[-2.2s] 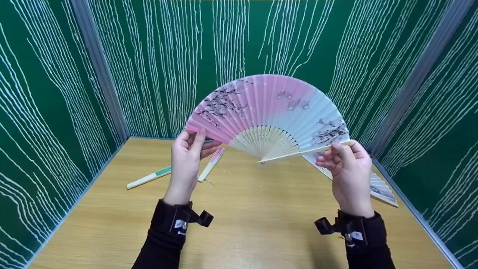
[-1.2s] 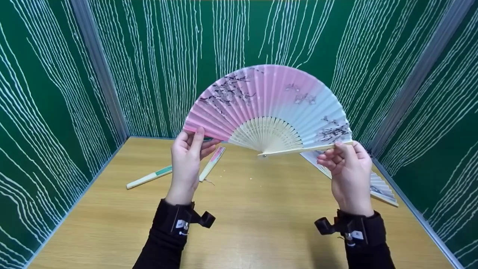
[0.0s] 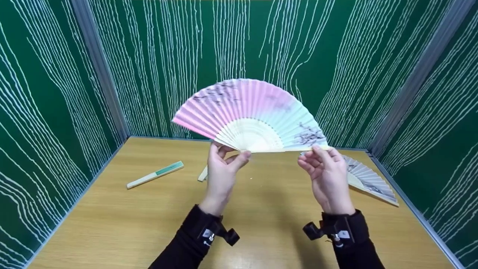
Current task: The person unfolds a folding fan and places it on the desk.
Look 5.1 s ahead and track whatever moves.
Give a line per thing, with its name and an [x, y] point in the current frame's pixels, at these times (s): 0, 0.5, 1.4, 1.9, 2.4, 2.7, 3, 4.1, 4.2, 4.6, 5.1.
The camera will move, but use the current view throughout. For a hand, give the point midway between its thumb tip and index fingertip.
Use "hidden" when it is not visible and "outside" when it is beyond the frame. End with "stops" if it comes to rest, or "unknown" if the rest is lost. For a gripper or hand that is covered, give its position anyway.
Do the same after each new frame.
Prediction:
pink and blue folding fan: [252, 114] [248, 132] [289, 179] [305, 174] [301, 184] stops
pink and blue folding fan: [204, 174] [204, 174] [204, 174] [219, 160] [230, 173] [238, 179] [273, 179] hidden [293, 164] [290, 162] [284, 157]
left hand: [247, 143] [249, 151] [249, 184] [223, 176] [227, 188] [237, 196] [261, 196] [269, 161] [268, 160] [265, 157] [260, 152]
right hand: [324, 147] [298, 156] [284, 195] [299, 189] [279, 190] [271, 191] [276, 178] [282, 171] [283, 170] [288, 165] [289, 159]

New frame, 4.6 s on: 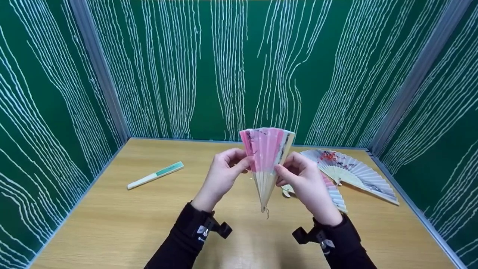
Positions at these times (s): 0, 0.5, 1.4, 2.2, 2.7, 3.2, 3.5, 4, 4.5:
pink and blue folding fan: [266, 159] [264, 155] [265, 144] [263, 139] [263, 134] [263, 131] [263, 128] [263, 124] [262, 119]
left hand: [263, 157] [258, 151] [247, 145] [242, 142] [237, 140] [234, 138] [231, 138] [229, 136] [227, 134]
right hand: [286, 165] [287, 159] [302, 154] [306, 152] [310, 149] [313, 147] [315, 147] [317, 146] [318, 145]

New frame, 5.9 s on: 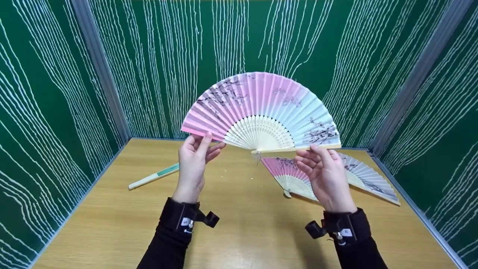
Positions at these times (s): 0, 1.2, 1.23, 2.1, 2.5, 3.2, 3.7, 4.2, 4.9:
pink and blue folding fan: [261, 110] [250, 140] [250, 143] [252, 187] stops
green folding fan: [156, 176] [156, 176] [156, 176] [156, 176] [156, 176] [176, 180] [239, 161] [279, 170] [274, 170]
left hand: [220, 133] [229, 152] [229, 153] [232, 184] [209, 176] [184, 182] [248, 158] [288, 166] [282, 158]
right hand: [322, 146] [274, 168] [274, 169] [306, 151] [306, 152] [293, 157] [286, 156] [288, 159] [285, 163]

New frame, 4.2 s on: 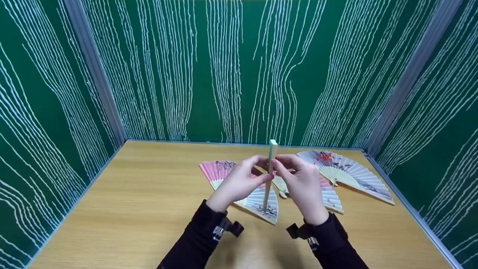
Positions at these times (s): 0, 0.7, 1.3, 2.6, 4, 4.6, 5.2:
green folding fan: [270, 172] [266, 172] [265, 171] [266, 165] [265, 156] [265, 154] [264, 149]
left hand: [282, 167] [275, 159] [274, 161] [264, 156] [251, 148] [249, 147] [244, 144]
right hand: [282, 160] [279, 164] [280, 163] [293, 156] [302, 152] [304, 151] [308, 147]

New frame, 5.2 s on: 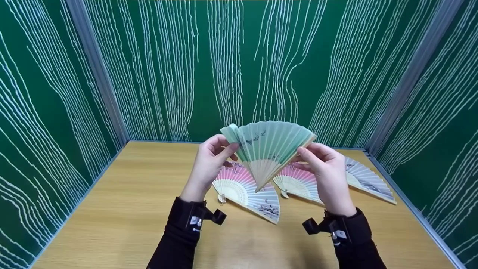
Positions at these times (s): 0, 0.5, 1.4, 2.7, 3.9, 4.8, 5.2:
green folding fan: [266, 148] [266, 143] [265, 135] [262, 124] [259, 112] [258, 105] [258, 101]
left hand: [246, 143] [240, 141] [231, 136] [222, 133] [215, 132] [211, 129] [216, 129]
right hand: [309, 146] [318, 145] [324, 143] [328, 141] [332, 140] stops

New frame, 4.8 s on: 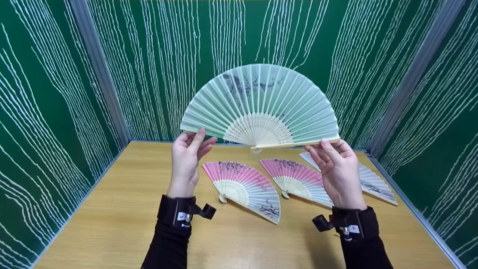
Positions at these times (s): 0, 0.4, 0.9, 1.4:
green folding fan: [259, 105] [259, 101] [246, 102] hidden
left hand: [212, 129] [218, 129] [242, 139] unknown
right hand: [334, 140] [334, 141] [318, 146] unknown

